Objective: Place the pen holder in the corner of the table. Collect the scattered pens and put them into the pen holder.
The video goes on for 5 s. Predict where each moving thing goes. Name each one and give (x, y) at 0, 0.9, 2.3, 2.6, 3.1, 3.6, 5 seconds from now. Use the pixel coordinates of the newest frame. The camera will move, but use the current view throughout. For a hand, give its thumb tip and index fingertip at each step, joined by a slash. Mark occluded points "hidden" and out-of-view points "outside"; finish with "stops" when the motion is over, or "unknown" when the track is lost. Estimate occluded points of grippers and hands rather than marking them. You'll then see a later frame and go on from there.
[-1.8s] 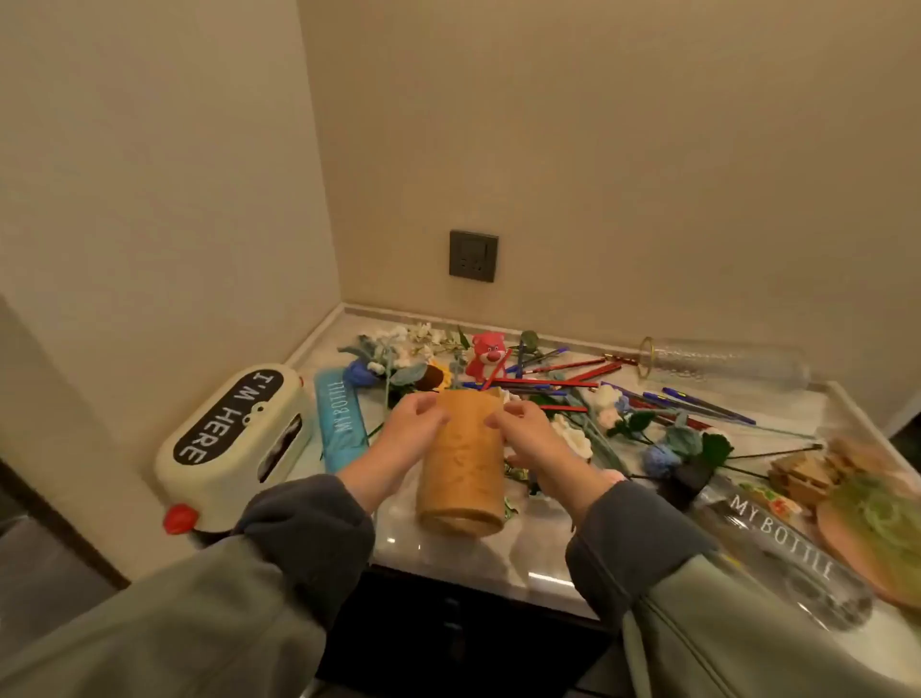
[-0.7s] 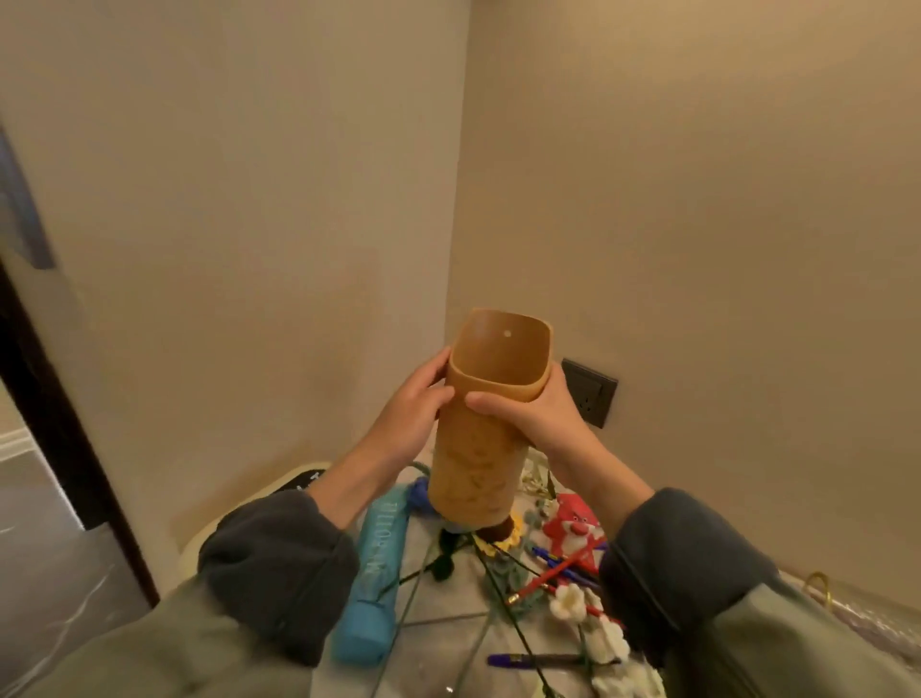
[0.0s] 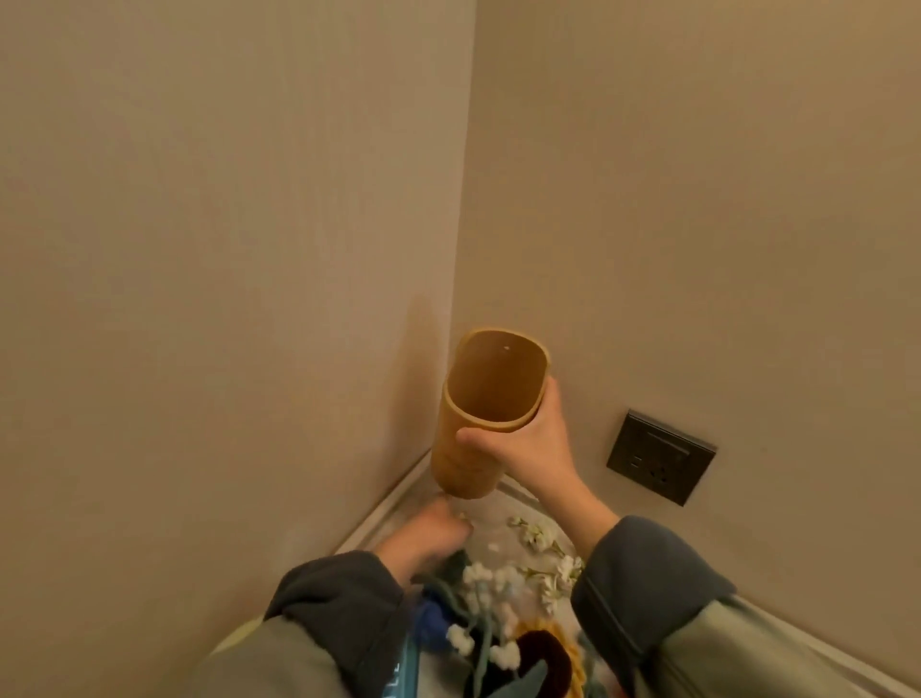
tan pen holder: (486, 413) (459, 455) (470, 481) stops
bunch of red pencils and blue pen: hidden hidden outside outside outside (714, 666) (471, 392)
left hand: (479, 524)/(480, 512) (491, 535)/(484, 545) outside outside outside/(628, 656) (687, 673)/(636, 622) (474, 398)/(493, 396)
right hand: (458, 434)/(522, 365) (454, 490)/(495, 417) outside outside outside (706, 679)/outside (466, 434)/(462, 449)

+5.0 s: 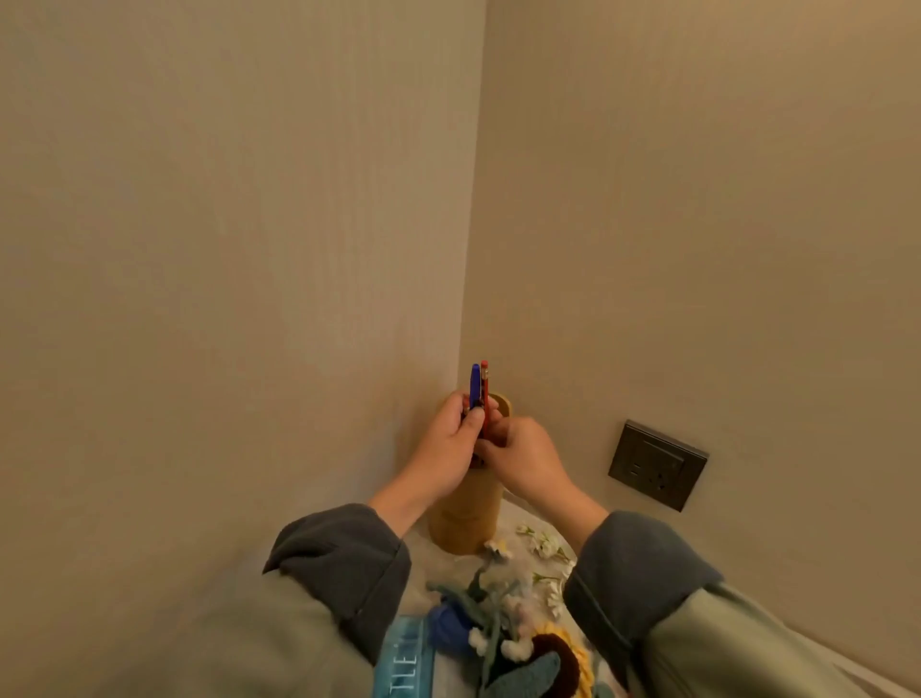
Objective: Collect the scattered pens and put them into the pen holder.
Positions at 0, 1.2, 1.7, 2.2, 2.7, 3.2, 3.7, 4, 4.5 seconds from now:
bunch of red pencils and blue pen: (479, 403) (466, 443) stops
red pencil and blue pen pair: outside outside outside outside outside outside outside outside (562, 637)
blue ballpoint pen: outside outside outside outside outside outside outside outside (580, 643)
left hand: (482, 407)/(499, 406) (642, 650)/(640, 609) outside outside outside outside outside outside (573, 599)/(596, 588)
right hand: (475, 442)/(471, 456) (679, 694)/(666, 683) outside outside outside/(724, 677) outside outside outside (586, 655)/(575, 640)

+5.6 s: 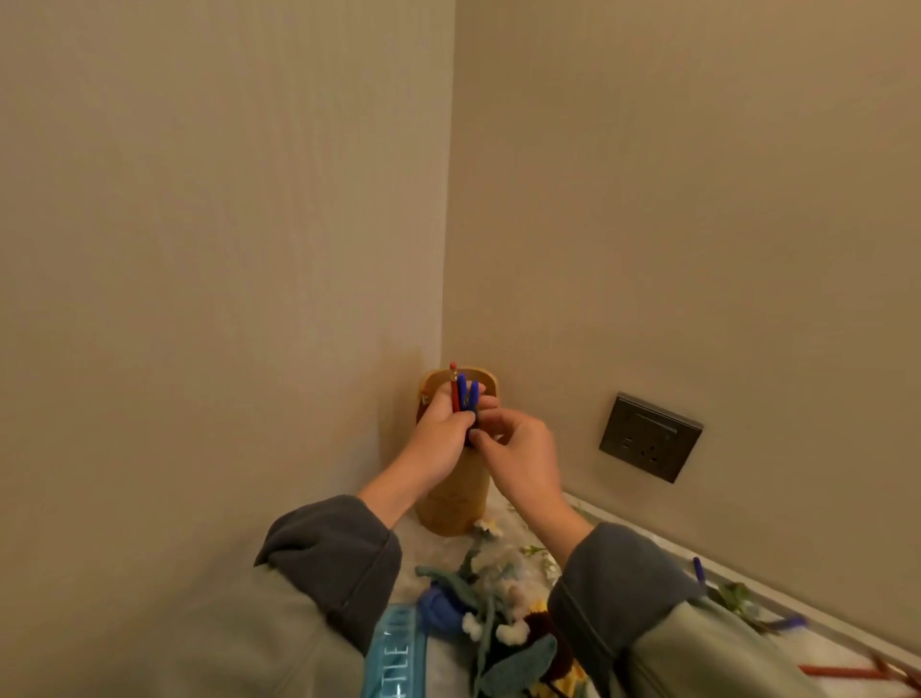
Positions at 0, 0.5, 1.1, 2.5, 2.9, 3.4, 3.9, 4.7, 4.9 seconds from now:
pair of blue pens: (748, 616) (748, 616) (748, 616) (708, 650) (712, 625) (768, 580) (627, 551) (449, 363) (455, 379)
red pencil: outside outside outside outside (899, 687) (823, 655) (702, 605) (490, 405) (482, 418)
left hand: (468, 412)/(486, 387) (490, 439)/(493, 387) (739, 642)/(757, 620) (698, 653)/(683, 586) (702, 636)/(690, 575) (785, 577)/(779, 549) (641, 527)/(665, 518) (456, 360)/(459, 339) (460, 379)/(470, 362)
right hand: (472, 431)/(466, 412) (533, 468)/(521, 451) (805, 654)/(790, 637) (729, 644)/(708, 629) (742, 635)/(719, 609) (770, 561)/(746, 571) (625, 552)/(612, 579) (503, 333)/(496, 366) (487, 355)/(485, 384)

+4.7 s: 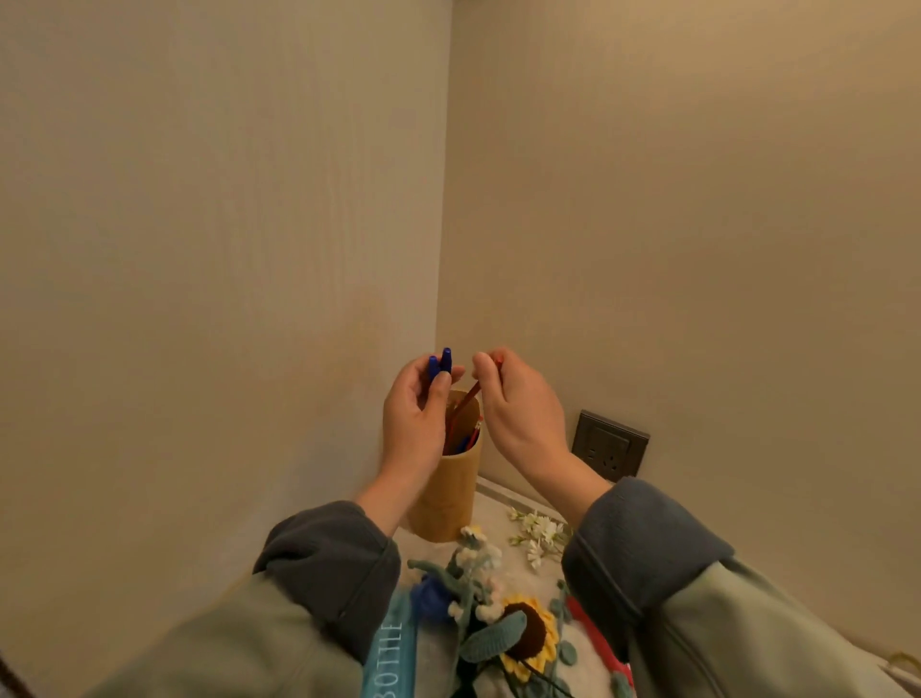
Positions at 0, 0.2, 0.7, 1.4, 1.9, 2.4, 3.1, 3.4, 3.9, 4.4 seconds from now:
pair of blue pens: (439, 377) (444, 391) (462, 444) hidden hidden hidden hidden hidden hidden hidden
red pencil: (466, 399) (464, 417) hidden hidden hidden hidden hidden hidden hidden hidden
pair of red pencils: outside outside outside outside outside outside outside (825, 652) outside outside
left hand: (444, 373)/(446, 358) (448, 391)/(456, 376) (447, 434)/(442, 396) (663, 596)/(686, 570) outside outside outside outside/(778, 672) outside outside
right hand: (479, 352)/(475, 378) (469, 372)/(468, 396) (470, 454)/(467, 425) (717, 627)/(715, 584) outside outside outside/(761, 672) (792, 653)/(772, 632) (902, 693)/(894, 686) outside

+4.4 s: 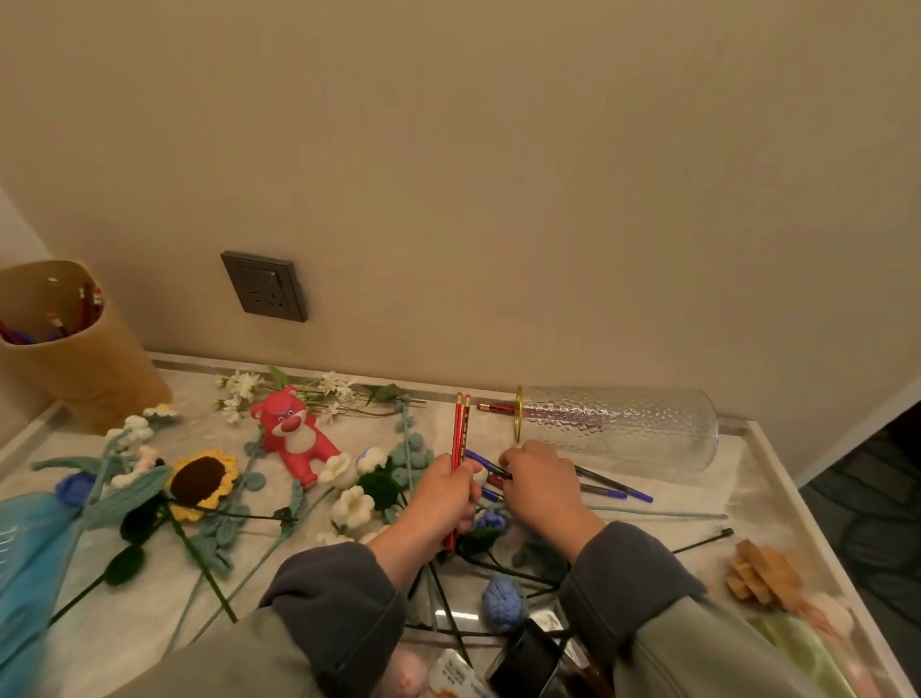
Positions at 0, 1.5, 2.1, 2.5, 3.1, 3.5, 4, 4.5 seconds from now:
pair of red pencils: (458, 453) (240, 403) (96, 402) outside outside outside outside outside
pair of blue pens: (504, 472) (191, 397) (75, 385) outside outside outside outside outside
left hand: (470, 460)/(481, 462) (234, 360)/(250, 339) (114, 410)/(138, 409) (1, 310)/(20, 310) outside/(11, 267) outside/(12, 270) outside/(3, 270) outside/(27, 277)
right hand: (509, 473)/(501, 457) (192, 352)/(184, 334) (85, 302)/(92, 303) outside outside (15, 255)/outside (39, 268)/(21, 253) (63, 276)/(50, 250)

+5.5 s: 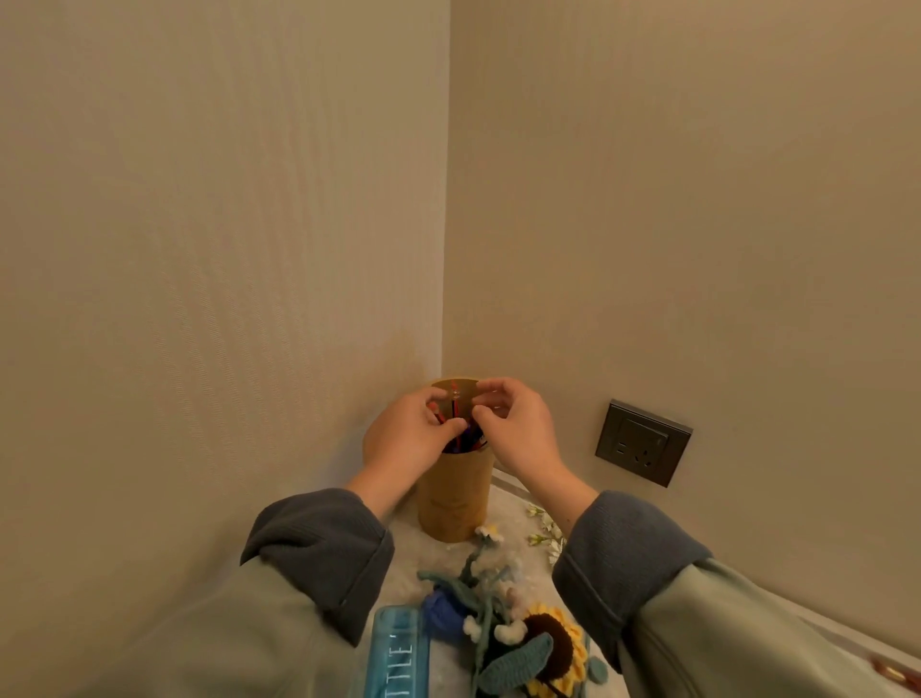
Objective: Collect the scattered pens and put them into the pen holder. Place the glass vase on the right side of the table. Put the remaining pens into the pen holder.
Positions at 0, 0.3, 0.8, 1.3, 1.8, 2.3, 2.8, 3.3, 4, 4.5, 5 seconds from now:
pair of red pencils: (448, 414) (468, 432) hidden hidden hidden hidden hidden hidden hidden hidden hidden
left hand: (465, 414)/(449, 390) (456, 405)/(444, 381) (653, 478)/(676, 483) outside outside outside outside outside outside outside outside
right hand: (479, 406)/(476, 387) (503, 424)/(494, 400) (709, 537)/(697, 505) outside outside outside outside outside outside outside outside

